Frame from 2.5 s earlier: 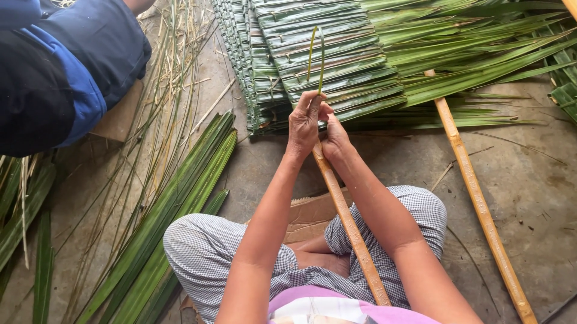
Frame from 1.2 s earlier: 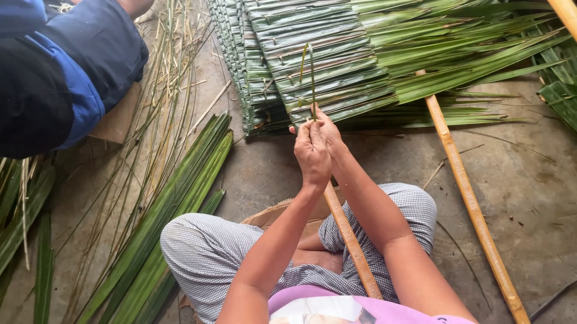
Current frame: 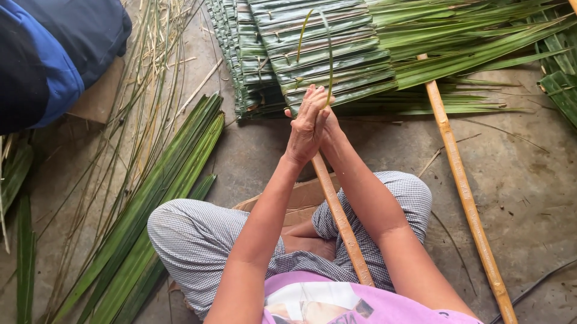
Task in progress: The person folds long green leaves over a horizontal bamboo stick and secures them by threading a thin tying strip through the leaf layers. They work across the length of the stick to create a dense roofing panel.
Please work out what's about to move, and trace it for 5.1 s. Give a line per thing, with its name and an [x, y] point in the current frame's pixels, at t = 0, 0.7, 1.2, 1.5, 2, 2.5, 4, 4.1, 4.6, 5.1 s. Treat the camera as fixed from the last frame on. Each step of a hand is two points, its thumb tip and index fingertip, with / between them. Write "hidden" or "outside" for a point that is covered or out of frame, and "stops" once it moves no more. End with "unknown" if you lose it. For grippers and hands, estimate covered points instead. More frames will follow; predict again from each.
bamboo stick with stitched leaf panel: [307, 131] [294, 128] [276, 131] [276, 132] [283, 135] [283, 135] [283, 135] [305, 146] [311, 123] [314, 82]
thin green tying strip: [330, 52] [307, 73] [308, 81] [305, 81] [384, 91] stops
left hand: [327, 110]/[332, 97] [323, 131]/[328, 153] [330, 137]/[333, 159] [332, 138]/[336, 157] [220, 98]/[238, 91] [248, 82]/[262, 71] [196, 129]/[203, 126] [197, 127]/[205, 125] [204, 124]/[212, 122] [208, 122]/[215, 120]
right hand: [311, 83]/[294, 99] [306, 83]/[305, 95] [300, 82]/[300, 91] [303, 77]/[302, 86] [405, 75]/[402, 81] [233, 78]/[224, 61] [392, 135]/[372, 148] [388, 136]/[366, 147] [387, 138]/[381, 147] [359, 111]/[356, 122]

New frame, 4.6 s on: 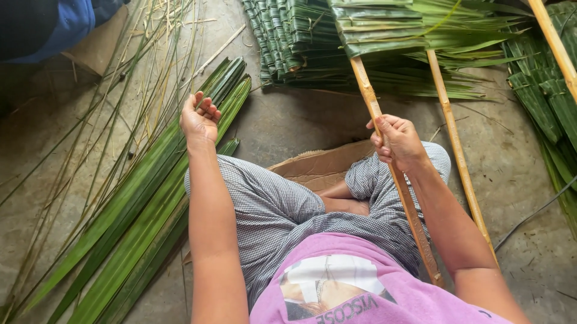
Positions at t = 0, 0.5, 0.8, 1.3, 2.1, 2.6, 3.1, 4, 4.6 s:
bamboo stick with stitched leaf panel: [357, 64] [330, 50] [327, 52] [280, 49] stops
pair of long green palm leaves: [144, 178] [144, 178] [144, 178] [144, 178] [144, 178] [144, 178] [144, 178] [75, 186] [86, 187]
left hand: [192, 95]/[200, 94] [196, 93]/[203, 93] [191, 91]/[197, 92] [160, 110]/[163, 111] [189, 147]/[166, 128] [185, 149]/[167, 132] [178, 140]/[151, 119] [164, 107]/[165, 113] [182, 133]/[166, 124]
right hand: [377, 114]/[369, 123] [350, 91]/[346, 102] [346, 94]/[340, 101] [303, 159]/[300, 157] [248, 195]/[224, 176] [329, 81]/[324, 79] [353, 95]/[354, 96] stops

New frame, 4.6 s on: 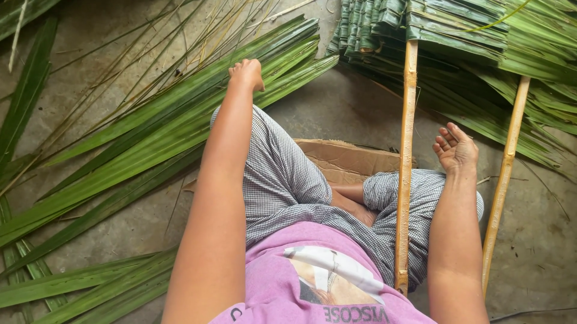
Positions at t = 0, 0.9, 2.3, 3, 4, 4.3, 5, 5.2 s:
pair of long green palm leaves: [180, 108] [181, 96] [178, 99] [175, 84] [352, 77] [382, 85] [362, 83] [353, 90]
left hand: [265, 90]/[254, 75] [230, 72]/[227, 63] [246, 90]/[238, 76] [217, 29]/[224, 26] [403, 61]/[405, 64] [429, 77]/[430, 77] [415, 77]/[424, 74] [403, 95]/[409, 83]
right hand: [451, 125]/[448, 125] [446, 124]/[445, 124] [448, 122]/[445, 122] [448, 123]/[445, 123] [458, 115]/[456, 109] [455, 121]/[455, 101] [454, 91]/[451, 72] [457, 102]/[466, 67]

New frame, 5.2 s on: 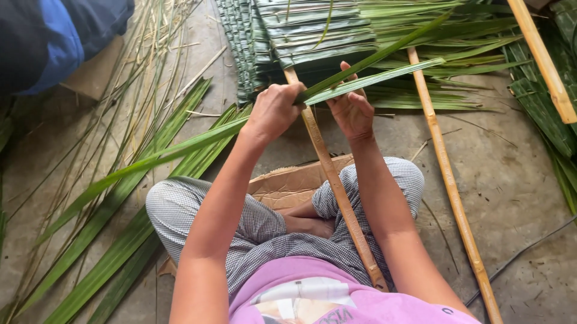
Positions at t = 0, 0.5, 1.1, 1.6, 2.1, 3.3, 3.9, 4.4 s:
pair of long green palm leaves: [248, 124] [244, 124] [252, 113] [262, 119] [262, 121] [250, 119] [245, 117] [194, 103]
left hand: [303, 106]/[302, 95] [305, 114]/[306, 92] [317, 86]/[322, 70] [313, 93]/[317, 79] [309, 95]/[313, 82] [311, 91]/[314, 78] [313, 91]/[314, 76] [311, 103]/[298, 77]
right hand: [349, 92]/[344, 63] [336, 92]/[332, 78] [338, 93]/[335, 85] [336, 95]/[333, 90] [335, 94]/[332, 92] [337, 89]/[334, 92] [336, 90]/[337, 90] [347, 88]/[351, 88]

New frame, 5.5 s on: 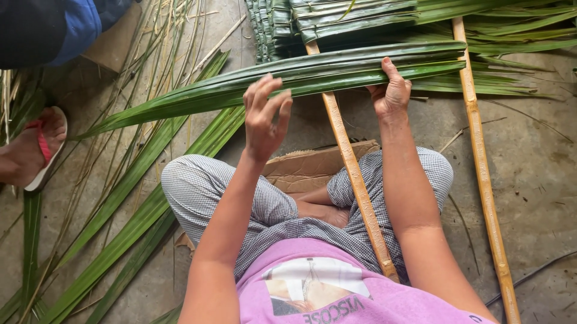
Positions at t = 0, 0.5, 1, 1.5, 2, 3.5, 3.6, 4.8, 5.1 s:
pair of long green palm leaves: [275, 81] [276, 80] [271, 83] [265, 79] [264, 80] [271, 84] [270, 85] [263, 98] [260, 98]
left hand: [289, 99]/[289, 96] [284, 155]/[277, 124] [317, 95]/[307, 61] [314, 82]/[307, 50] [315, 84]/[310, 52] [296, 67]/[296, 72] [299, 66]/[297, 72] [319, 60]/[309, 72] [317, 61]/[309, 73]
right hand: [382, 58]/[384, 60] [384, 60]/[387, 63] [381, 61]/[382, 63] [367, 45]/[370, 46] [354, 47]/[356, 54] [332, 51]/[339, 59] [332, 51]/[339, 59] [325, 63]/[332, 71] [326, 64]/[332, 70]

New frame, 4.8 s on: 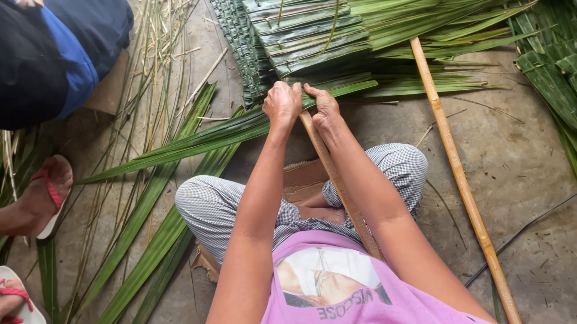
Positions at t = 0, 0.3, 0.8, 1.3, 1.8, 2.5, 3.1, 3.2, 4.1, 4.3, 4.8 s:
bamboo stick with stitched leaf panel: [287, 76] [283, 78] [283, 83] [285, 89] [296, 89] [301, 87] [299, 83] stops
pair of long green palm leaves: [248, 125] [245, 126] [245, 130] [246, 133] [255, 130] [256, 131] [249, 132] [249, 129] [248, 117] [248, 116] [243, 114]
left hand: [297, 83]/[290, 95] [296, 85]/[289, 96] [297, 90]/[290, 99] [298, 92]/[292, 103] [306, 90]/[287, 104] [306, 95]/[287, 103] [314, 88]/[296, 99] [317, 88]/[296, 96] [198, 141]/[193, 123] [195, 136]/[194, 129] [180, 135]/[179, 128]
right hand: [303, 83]/[311, 88] [304, 83]/[311, 88] [304, 87]/[312, 91] [305, 88]/[313, 93] [318, 88]/[326, 92] [321, 83]/[330, 88] [319, 84]/[330, 88] [322, 84]/[332, 88] [325, 81]/[335, 85] [324, 82]/[333, 86] [322, 83]/[330, 87]

